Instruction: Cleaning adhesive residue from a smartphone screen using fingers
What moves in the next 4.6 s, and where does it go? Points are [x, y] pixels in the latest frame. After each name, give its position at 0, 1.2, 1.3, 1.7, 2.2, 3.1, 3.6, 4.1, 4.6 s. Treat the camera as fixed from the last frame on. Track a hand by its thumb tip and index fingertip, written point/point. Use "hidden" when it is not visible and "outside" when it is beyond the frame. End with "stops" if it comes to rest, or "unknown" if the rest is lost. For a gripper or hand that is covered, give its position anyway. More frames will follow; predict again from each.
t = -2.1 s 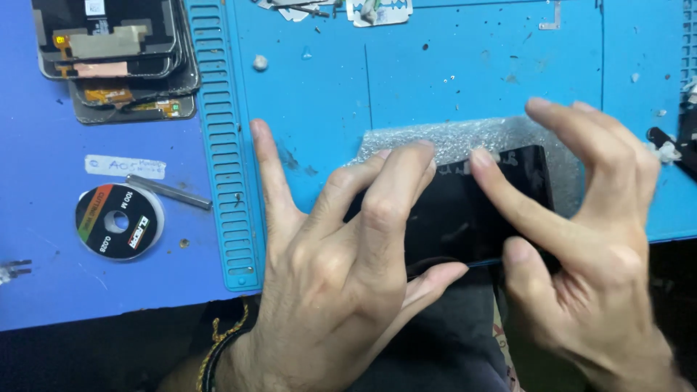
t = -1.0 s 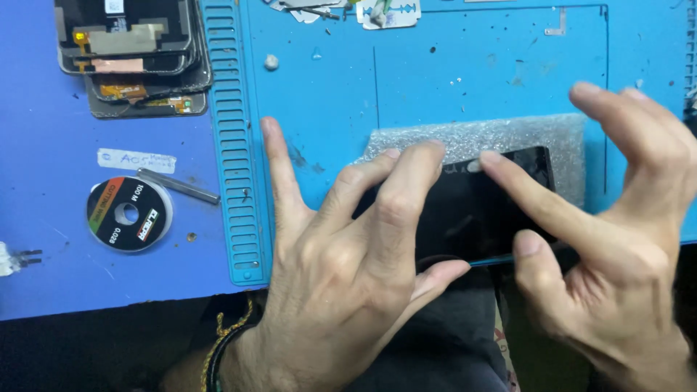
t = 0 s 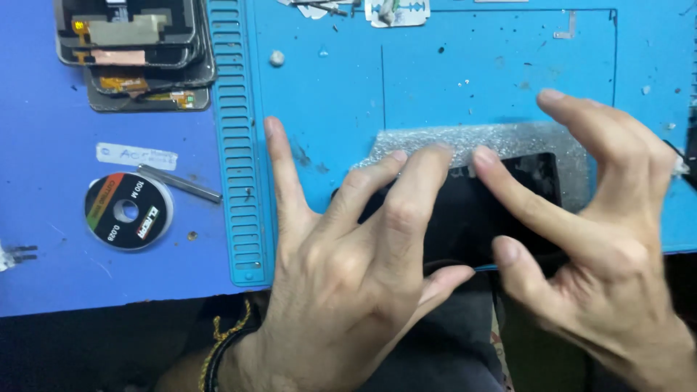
small whitish adhesive lump: [473, 168] [474, 181] [474, 182] [479, 168] [479, 167] [498, 202] [495, 209] [469, 197] [441, 184]
black smartphone screen: [462, 215] [458, 216] [452, 221] [451, 218] [454, 219] [453, 221] [449, 229] [439, 230] [447, 221]
left hand: [470, 271]/[436, 156] [469, 249]/[438, 149] [463, 275]/[439, 156] [463, 263]/[433, 149] [467, 255]/[435, 153] [467, 281]/[431, 154] [464, 287]/[440, 153] [456, 264]/[423, 145] [451, 256]/[425, 152]
right hand: [500, 239]/[479, 158] [467, 243]/[454, 162] [516, 256]/[484, 188] [472, 246]/[460, 164] [466, 246]/[454, 162] [560, 259]/[536, 202] [532, 201]/[513, 186] [487, 206]/[470, 184] [472, 235]/[460, 179]

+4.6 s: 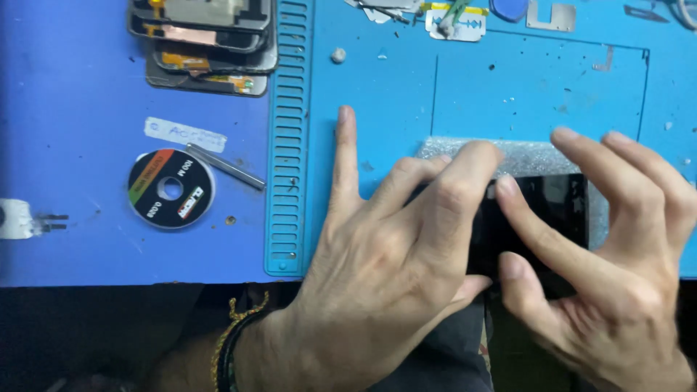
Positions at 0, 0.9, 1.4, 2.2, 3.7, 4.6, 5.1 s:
small whitish adhesive lump: [493, 191] [495, 195] [499, 194] [510, 205] hidden [518, 182] [516, 181]
left hand: [482, 262]/[494, 156] [479, 289]/[486, 163] [478, 289]/[490, 162] [483, 289]/[495, 168] [495, 261]/[494, 165] [493, 273]/[492, 163] [503, 254]/[493, 164]
right hand: [512, 243]/[503, 188] [539, 248]/[509, 190] [531, 253]/[507, 198] [548, 279]/[534, 215] [503, 257]/[504, 174] [506, 253]/[497, 179] [493, 255]/[494, 181]

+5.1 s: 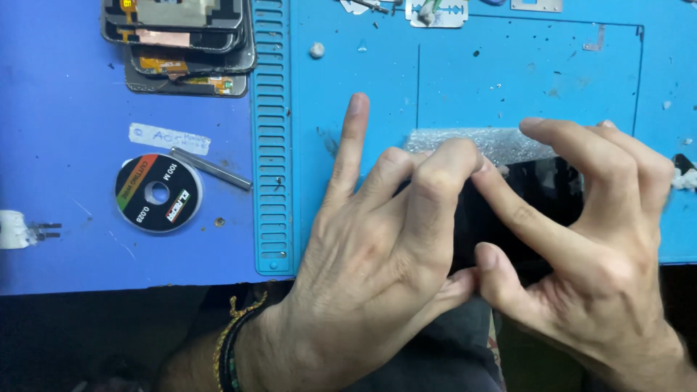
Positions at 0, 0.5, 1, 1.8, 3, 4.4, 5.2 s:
small whitish adhesive lump: [502, 170] [509, 168] [509, 168] hidden hidden hidden [520, 224]
black smartphone screen: [480, 218] [484, 219] [485, 220] [490, 220] [492, 226] [488, 229] [494, 223]
left hand: [492, 245]/[472, 154] [485, 268]/[476, 147] [485, 262]/[475, 154] [483, 276]/[481, 153] [482, 263]/[490, 164] [495, 254]/[482, 154] [490, 278]/[482, 168]
right hand: [480, 247]/[481, 171] [494, 238]/[486, 164] [489, 234]/[483, 165] [502, 246]/[495, 172] [502, 254]/[497, 170] [487, 236]/[498, 157] [549, 219]/[534, 208]

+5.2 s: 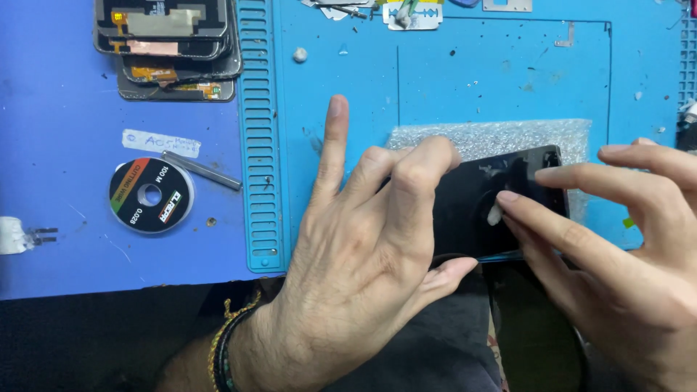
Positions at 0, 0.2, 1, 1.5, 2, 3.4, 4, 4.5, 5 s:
small whitish adhesive lump: [494, 213] [493, 215] [494, 177] [476, 176] [480, 181] [515, 185] [494, 163] stops
left hand: [469, 266]/[446, 157] [470, 264]/[450, 149] [467, 258]/[448, 145] [468, 262]/[449, 150] [471, 258]/[453, 150] [469, 266]/[454, 149] [467, 262]/[457, 139] [470, 262]/[450, 145] [468, 264]/[452, 148]
right hand: [521, 207]/[506, 197] [513, 216]/[499, 198] [506, 202]/[501, 177] [512, 224]/[480, 167] [511, 235]/[488, 178] [534, 192]/[530, 172] [532, 207]/[496, 168] [498, 228]/[475, 158] [571, 220]/[560, 162]

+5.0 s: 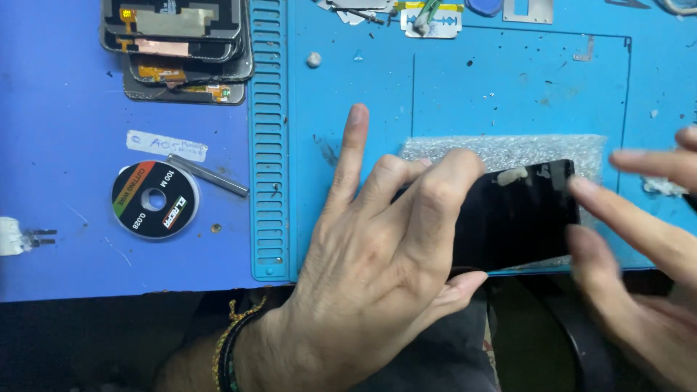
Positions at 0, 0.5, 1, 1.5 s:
left hand: [478, 275]/[473, 162] [475, 273]/[474, 158] [479, 270]/[475, 158] [481, 248]/[479, 160]
right hand: [586, 235]/[578, 176] [526, 205]/[520, 179] [511, 205]/[503, 175] [500, 206]/[491, 170]

